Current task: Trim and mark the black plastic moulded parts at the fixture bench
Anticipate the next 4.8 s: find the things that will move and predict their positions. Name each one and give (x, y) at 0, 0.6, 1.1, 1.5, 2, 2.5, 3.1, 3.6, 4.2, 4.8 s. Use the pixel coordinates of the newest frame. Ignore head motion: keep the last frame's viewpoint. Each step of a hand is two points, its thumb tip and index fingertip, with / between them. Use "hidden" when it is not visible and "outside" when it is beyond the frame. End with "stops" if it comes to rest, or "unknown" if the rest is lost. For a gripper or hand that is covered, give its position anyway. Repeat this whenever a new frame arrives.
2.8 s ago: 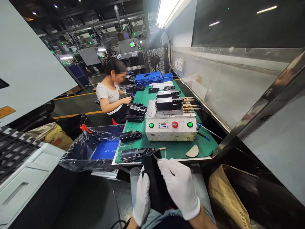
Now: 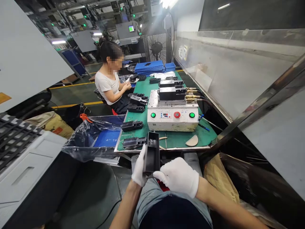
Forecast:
black plastic moulded housing: (152, 153) (135, 178) (153, 177) (158, 173) (160, 175) (158, 174) (155, 171) (141, 155) (139, 152) (132, 150)
blue marker pen: (201, 118) (203, 119) (202, 124) (171, 143) (159, 144) (155, 152) (151, 160) (146, 182) (153, 180) (159, 171)
left hand: (145, 145)/(153, 147) (132, 174)/(144, 163) (159, 174)/(157, 168) (162, 182)/(161, 166) (164, 188)/(162, 168) (163, 186)/(165, 170) (164, 180)/(162, 163) (148, 151)/(146, 147) (144, 147)/(142, 143) (127, 145)/(138, 145)
right hand: (154, 175)/(164, 179) (195, 125)/(202, 123) (199, 119)/(195, 126) (177, 138)/(176, 148) (167, 139)/(167, 148) (165, 149)/(164, 157) (162, 159)/(161, 167) (164, 186)/(155, 186) (167, 185)/(159, 183) (171, 177)/(165, 171)

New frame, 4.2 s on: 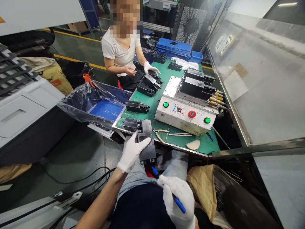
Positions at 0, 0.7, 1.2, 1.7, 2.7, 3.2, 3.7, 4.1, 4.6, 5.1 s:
black plastic moulded housing: (146, 141) (140, 137) (127, 134) (129, 145) (131, 168) (134, 170) (141, 116) (144, 94) stops
black plastic moulded housing: (138, 107) (138, 107) (138, 107) (138, 107) (138, 107) (138, 107) (138, 107) (138, 107) (139, 105) (151, 121)
blue marker pen: (168, 189) (174, 181) (151, 175) (142, 179) (187, 140) (179, 138) (197, 159) (193, 164) (183, 157) (171, 175)
left hand: (150, 137)/(147, 131) (133, 128)/(143, 131) (131, 132)/(131, 131) unknown
right hand: (166, 184)/(159, 180) (172, 177)/(168, 171) (149, 172)/(142, 168) (142, 177)/(135, 173) (185, 135)/(176, 139) (180, 132)/(170, 136) (196, 152)/(186, 154) (193, 157)/(184, 159) (182, 151)/(174, 154) (166, 167)/(161, 161)

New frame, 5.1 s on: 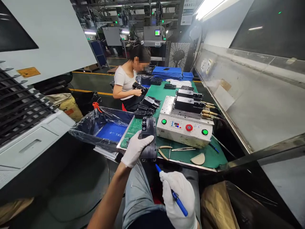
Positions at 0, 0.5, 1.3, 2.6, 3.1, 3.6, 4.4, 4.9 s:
black plastic moulded housing: (149, 138) (161, 150) (143, 152) (136, 190) (143, 192) (150, 196) (158, 188) (155, 183)
blue marker pen: (171, 190) (168, 196) (169, 195) (174, 150) (170, 149) (184, 153) (175, 150) (169, 159)
left hand: (154, 136)/(152, 131) (161, 140)/(157, 134) (143, 138)/(146, 133) (140, 170)/(142, 179) unknown
right hand: (166, 182)/(160, 175) (164, 189)/(158, 182) (164, 186)/(156, 184) (171, 144)/(165, 150) (167, 145)/(161, 150) (179, 149)/(172, 155) (169, 147)/(165, 152) (163, 157)/(161, 162)

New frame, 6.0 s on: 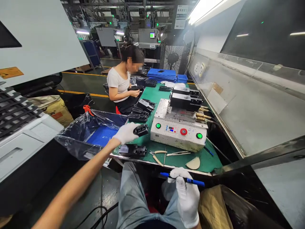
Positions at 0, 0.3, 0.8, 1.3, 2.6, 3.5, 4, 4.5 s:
black plastic moulded housing: (137, 132) (135, 124) stops
black plastic moulded housing: (132, 150) (132, 150) (130, 155) (131, 156) (121, 158) (128, 185) hidden hidden
blue marker pen: (182, 179) (183, 185) (162, 187) (148, 196) (143, 201) (170, 158) (175, 159) (179, 157)
left hand: (137, 137)/(141, 128) (137, 126)/(139, 122) (136, 151)/(133, 151) (134, 146)/(135, 148) (123, 146)/(131, 145) (133, 172)/(143, 170) unknown
right hand: (179, 176)/(171, 177) (181, 181)/(173, 183) (157, 182)/(152, 177) (145, 193)/(139, 189) (138, 199)/(130, 199) (167, 152)/(161, 156) (174, 154)/(167, 157) (179, 152)/(170, 154)

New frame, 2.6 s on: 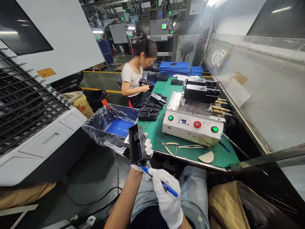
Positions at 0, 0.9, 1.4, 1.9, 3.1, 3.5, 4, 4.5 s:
black plastic moulded housing: (138, 144) (144, 169) hidden hidden (167, 174) (164, 174) (160, 167) (149, 132)
blue marker pen: (159, 181) (185, 146) (189, 147) (194, 145) (188, 153) (182, 156) (174, 160) (199, 152)
left hand: (138, 135)/(146, 134) (148, 158)/(157, 158) unknown
right hand: (155, 178)/(148, 177) (182, 141)/(176, 144) (189, 142)/(181, 145) (194, 141)/(185, 143) (182, 149)/(177, 153) (175, 153)/(171, 157) (167, 157)/(164, 160) (194, 150)/(188, 148)

